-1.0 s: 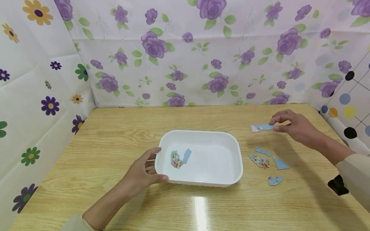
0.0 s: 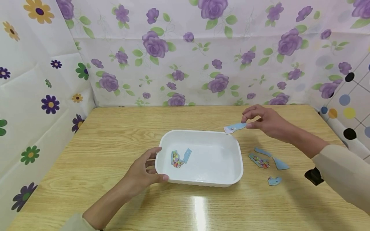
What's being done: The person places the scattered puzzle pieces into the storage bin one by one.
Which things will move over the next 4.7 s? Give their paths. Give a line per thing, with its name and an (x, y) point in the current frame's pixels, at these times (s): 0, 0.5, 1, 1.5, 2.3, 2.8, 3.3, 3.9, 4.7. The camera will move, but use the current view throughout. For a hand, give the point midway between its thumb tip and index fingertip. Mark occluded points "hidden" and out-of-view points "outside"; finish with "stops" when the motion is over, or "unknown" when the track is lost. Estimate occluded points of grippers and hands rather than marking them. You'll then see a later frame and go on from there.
long blue piece with pale pink end: (235, 128) (222, 130) (211, 142) (202, 148) (202, 155) stops
right hand: (242, 123) (229, 126) (216, 136) (207, 140) (203, 141) (208, 137) (219, 132) (240, 132) (253, 144)

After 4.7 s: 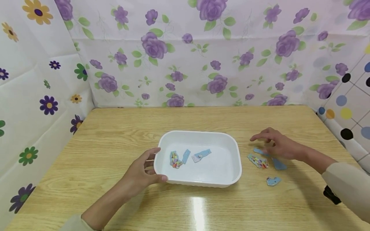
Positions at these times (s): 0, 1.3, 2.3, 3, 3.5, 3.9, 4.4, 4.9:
narrow blue strip piece: (260, 151) (262, 151) (261, 149) (264, 146) (262, 137) (256, 136) (245, 134) (228, 137)
right hand: (252, 144) (255, 150) (256, 148) (259, 144) (257, 136) (252, 135) (240, 133) (225, 135)

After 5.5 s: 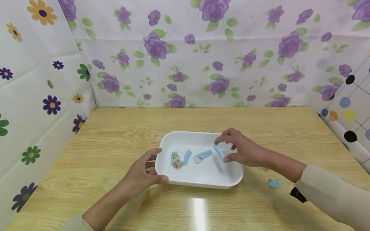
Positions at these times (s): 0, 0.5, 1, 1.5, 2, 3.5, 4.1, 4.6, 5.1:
narrow blue strip piece: (219, 151) (216, 158) (218, 164) stops
right hand: (216, 150) (212, 156) (215, 152) (232, 141) (251, 142) (272, 162) (274, 165) stops

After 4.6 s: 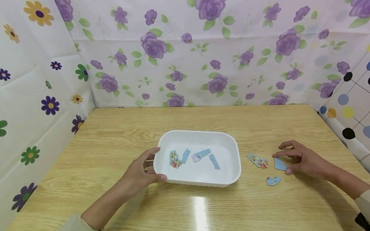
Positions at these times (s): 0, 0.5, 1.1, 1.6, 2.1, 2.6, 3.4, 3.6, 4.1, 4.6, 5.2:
triangular blue piece: (280, 166) (279, 164) (277, 154) (269, 141) (255, 134) (238, 126) (212, 139) (205, 144) (188, 167) (191, 174) (191, 174)
right hand: (274, 162) (274, 161) (272, 152) (265, 140) (251, 132) (234, 125) (209, 137) (202, 143) (186, 165) (183, 163) (193, 145)

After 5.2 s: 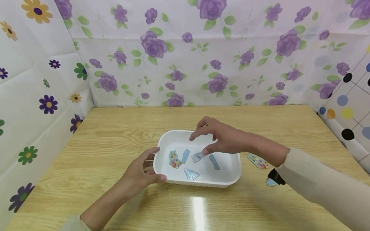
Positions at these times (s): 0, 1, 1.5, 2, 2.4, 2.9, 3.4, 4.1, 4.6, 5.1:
blue piece with multicolored pattern: (258, 162) (258, 162) (258, 162) (258, 162) (258, 162) (258, 162) (259, 162) (260, 159) (261, 153) (260, 150)
right hand: (193, 146) (242, 138) (251, 143) (254, 152) (256, 156) (253, 158) (253, 159) (254, 156) (254, 150) (254, 147)

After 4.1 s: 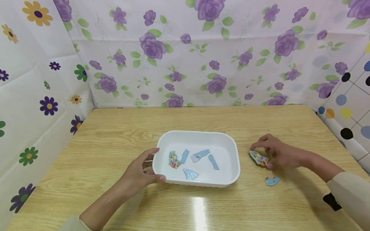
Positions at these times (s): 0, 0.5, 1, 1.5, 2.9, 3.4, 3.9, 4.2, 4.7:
blue piece with multicolored pattern: (259, 158) (259, 153) (259, 149) (249, 146) (211, 161) (206, 170) stops
right hand: (252, 156) (253, 150) (253, 147) (243, 144) (209, 160) (204, 159) (207, 152) (215, 151) (229, 146)

